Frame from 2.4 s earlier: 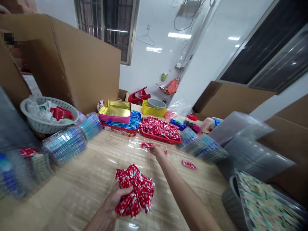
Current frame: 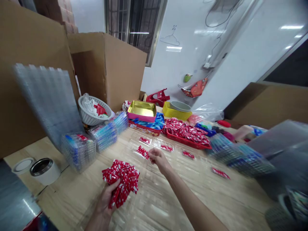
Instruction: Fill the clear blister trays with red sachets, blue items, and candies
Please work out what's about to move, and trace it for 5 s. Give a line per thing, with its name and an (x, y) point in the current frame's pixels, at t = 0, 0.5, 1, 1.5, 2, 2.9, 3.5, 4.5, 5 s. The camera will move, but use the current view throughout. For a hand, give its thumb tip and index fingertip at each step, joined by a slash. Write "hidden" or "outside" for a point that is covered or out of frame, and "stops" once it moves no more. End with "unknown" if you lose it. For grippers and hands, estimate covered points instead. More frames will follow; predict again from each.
bunch of red sachets: (121, 180) (117, 188) (114, 206) (136, 222) (148, 217) outside outside (177, 217) (185, 212)
red patterned sachet: hidden hidden hidden hidden hidden hidden outside (198, 174) (198, 174)
red patterned sachet: hidden hidden hidden hidden hidden hidden hidden (190, 213) (214, 207)
left hand: (121, 181)/(121, 174) (117, 187)/(118, 179) (113, 205)/(111, 199) (137, 217)/(134, 208) (149, 210)/(145, 203) outside/(145, 223) outside/(158, 229) (178, 212)/(181, 212) (188, 213)/(190, 211)
right hand: (147, 154)/(149, 155) (133, 172)/(133, 174) (138, 166)/(139, 166) (145, 197)/(146, 198) (170, 154)/(172, 159) (175, 183)/(176, 185) outside (206, 218)/(204, 218) (238, 214)/(237, 216)

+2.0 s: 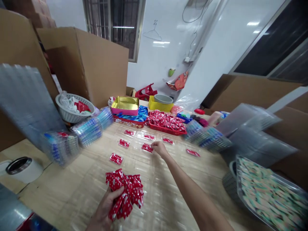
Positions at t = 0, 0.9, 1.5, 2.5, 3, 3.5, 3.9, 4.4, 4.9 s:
bunch of red sachets: (125, 192) (123, 209) (131, 207) (148, 187) (155, 183) (157, 188) (160, 196) (157, 201) (164, 208)
red patterned sachet: hidden hidden (145, 201) (172, 154) stops
red patterned sachet: hidden hidden hidden (160, 183) (179, 176) (200, 167) stops
red patterned sachet: hidden hidden hidden hidden hidden hidden (177, 202) (178, 173) (177, 175)
left hand: (126, 186)/(124, 182) (124, 202)/(122, 196) (135, 202)/(132, 199) (150, 184)/(152, 183) (159, 183)/(159, 181) (159, 185)/(159, 185) (162, 194)/(163, 192) (159, 197)/(159, 195) (166, 203)/(165, 200)
right hand: (149, 141)/(151, 144) (150, 163)/(151, 165) (147, 200)/(146, 199) (169, 183)/(168, 184) (194, 177)/(193, 179) (209, 166)/(206, 163) (182, 207)/(181, 207) (186, 173)/(186, 174) (185, 214)/(187, 224)

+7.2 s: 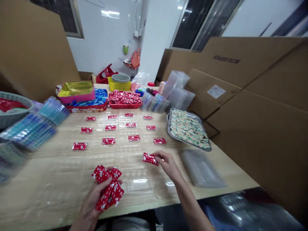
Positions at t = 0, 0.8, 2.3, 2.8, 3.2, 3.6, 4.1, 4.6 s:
bunch of red sachets: (108, 186) (142, 203) (100, 186) (76, 186) (73, 184) (71, 176) (75, 184) (54, 203)
red patterned sachet: (150, 158) (137, 157) stops
red patterned sachet: hidden (142, 180) (173, 187) (173, 187) (173, 187) (173, 187) hidden hidden
red patterned sachet: hidden hidden hidden (109, 173) (102, 198) stops
red patterned sachet: hidden hidden hidden hidden hidden (98, 180) (103, 163) (111, 160)
left hand: (116, 178)/(113, 167) (147, 197)/(145, 186) (105, 178)/(103, 171) (80, 176)/(78, 173) (77, 174)/(75, 170) (76, 170)/(74, 167) (81, 177)/(84, 176) (57, 195)/(64, 191)
right hand: (155, 156)/(151, 156) (148, 172)/(149, 176) (137, 184)/(136, 179) (108, 178)/(109, 177) (98, 190)/(98, 187) (95, 175)/(99, 174) (92, 166)/(93, 164) (65, 168)/(68, 170)

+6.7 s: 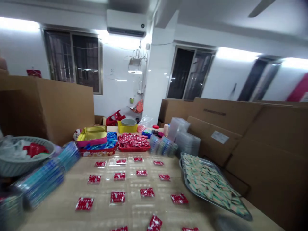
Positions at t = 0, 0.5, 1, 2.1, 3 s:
metal tray of candies: (211, 183) (211, 183) (205, 182) (171, 165) (134, 141)

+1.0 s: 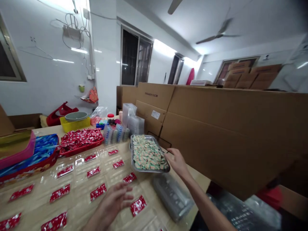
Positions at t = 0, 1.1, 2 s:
metal tray of candies: (148, 153) (122, 150) (84, 138)
left hand: (129, 188)/(127, 184) (101, 173)/(100, 166) (76, 150)/(76, 147)

